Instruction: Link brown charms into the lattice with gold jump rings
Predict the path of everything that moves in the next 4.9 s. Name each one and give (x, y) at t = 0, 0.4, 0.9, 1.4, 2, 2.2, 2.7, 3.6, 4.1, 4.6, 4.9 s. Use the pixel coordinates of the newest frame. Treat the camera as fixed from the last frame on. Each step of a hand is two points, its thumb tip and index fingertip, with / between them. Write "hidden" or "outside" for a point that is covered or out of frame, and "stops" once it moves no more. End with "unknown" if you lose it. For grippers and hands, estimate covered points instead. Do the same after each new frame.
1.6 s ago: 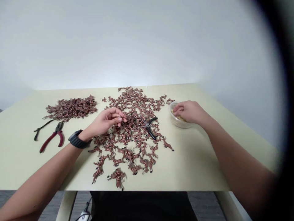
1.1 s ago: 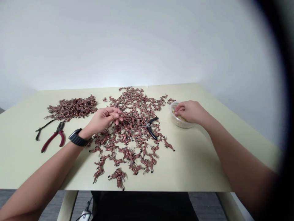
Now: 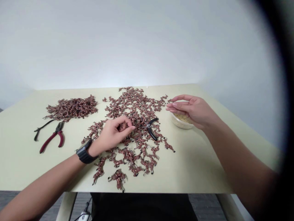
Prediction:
brown charm: hidden hidden hidden hidden (138, 129) (139, 130) (141, 133) (142, 132) (142, 132) (142, 134) (142, 135)
gold jump ring: (168, 106) (161, 113) (153, 122) (144, 131) (144, 131) (143, 131) (143, 131) hidden hidden hidden hidden
left hand: (135, 129)/(132, 129) (140, 137)/(143, 133) (141, 141)/(144, 139) (141, 140)/(144, 136) (139, 134)/(142, 120) (141, 134)/(144, 134) (145, 137)/(147, 135) (143, 138)/(144, 139) (144, 138)/(145, 140) (145, 138)/(144, 148) (146, 139)/(147, 144)
right hand: (173, 104)/(173, 102) (144, 132)/(143, 128) (143, 134)/(143, 132) (144, 135)/(146, 140) (143, 132)/(144, 135) (144, 131)/(145, 135) (146, 133)/(147, 135) (147, 132)/(148, 136) (147, 132)/(148, 136) (148, 133)/(145, 136) (147, 134)/(147, 137)

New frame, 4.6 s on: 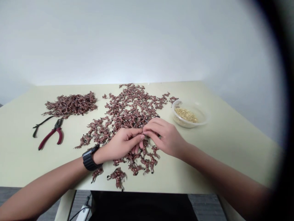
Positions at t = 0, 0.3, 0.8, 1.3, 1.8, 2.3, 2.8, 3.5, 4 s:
left hand: (146, 136)/(144, 146) (146, 137)/(147, 142) (145, 136)/(146, 142) (142, 133)/(145, 141) (142, 138)/(140, 138) stops
right hand: (149, 131)/(145, 134) (147, 132)/(148, 135) (147, 130)/(146, 133) (148, 132)/(144, 129) (149, 128)/(148, 128) (180, 115)/(182, 117) (184, 114)/(178, 111) (180, 111)/(181, 108) (179, 112)/(180, 109)

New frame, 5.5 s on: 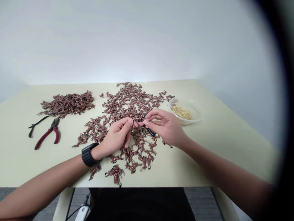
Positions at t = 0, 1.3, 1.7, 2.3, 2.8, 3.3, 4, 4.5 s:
brown charm: (134, 122) (132, 121) (137, 125) (139, 127) stops
gold jump ring: (143, 122) (143, 124) (142, 125) (140, 126) stops
left hand: (134, 121)/(137, 128) (130, 118)/(135, 124) (137, 124)/(138, 129) (139, 132)/(142, 130) stops
right hand: (146, 124)/(147, 120) (146, 125)/(143, 126) (145, 126)/(145, 128) (144, 128)/(143, 129) (144, 127)/(143, 129) (144, 127)/(143, 129) (141, 129)/(141, 129) (141, 129)/(142, 130)

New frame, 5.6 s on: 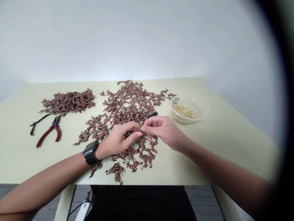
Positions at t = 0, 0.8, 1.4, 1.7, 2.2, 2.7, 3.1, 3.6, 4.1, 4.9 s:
left hand: (141, 134)/(142, 133) (141, 132)/(141, 133) (142, 129)/(142, 137) (141, 130)/(140, 135) (143, 131)/(143, 141) (141, 131)/(140, 133) (141, 128)/(143, 135) (141, 126)/(142, 136) (140, 133)/(139, 133) (140, 130)/(141, 134)
right hand: (141, 129)/(144, 131) (141, 128)/(143, 130) (146, 128)/(143, 130) (145, 127)/(143, 129) (151, 130)/(142, 134) (141, 126)/(143, 129) (143, 126)/(146, 127) (147, 128)/(143, 129) (143, 127)/(144, 130) (146, 128)/(143, 129)

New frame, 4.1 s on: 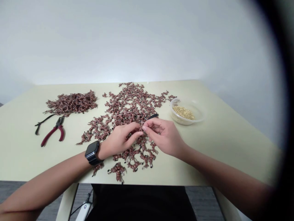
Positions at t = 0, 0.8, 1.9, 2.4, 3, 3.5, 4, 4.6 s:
black-handled pliers: (152, 117) (152, 117) (151, 117) (147, 116) (145, 118) (144, 121) (144, 121) (149, 118)
brown charm: (142, 129) (141, 128) (135, 118) (138, 126) (140, 126) (139, 125) (139, 125) (132, 119)
left hand: (141, 134)/(140, 134) (141, 131)/(142, 134) (135, 119)/(137, 122) (139, 124)/(143, 130) (140, 127)/(147, 129) (140, 126)/(146, 126) (140, 128)/(145, 126) (131, 119)/(136, 123)
right hand: (144, 128)/(145, 131) (147, 129)/(144, 130) (155, 122)/(160, 126) (157, 111)/(157, 119) (141, 136)/(146, 112) (144, 131)/(145, 116) (144, 126)/(143, 122) (149, 124)/(147, 116)

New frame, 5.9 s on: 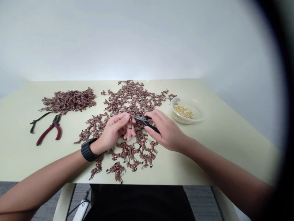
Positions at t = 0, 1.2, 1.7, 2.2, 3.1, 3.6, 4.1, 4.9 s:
left hand: (130, 116)/(136, 123) (130, 116)/(135, 124) (131, 116)/(134, 125) (133, 121)/(133, 125) (134, 119)/(134, 127) (134, 119)/(133, 129) stops

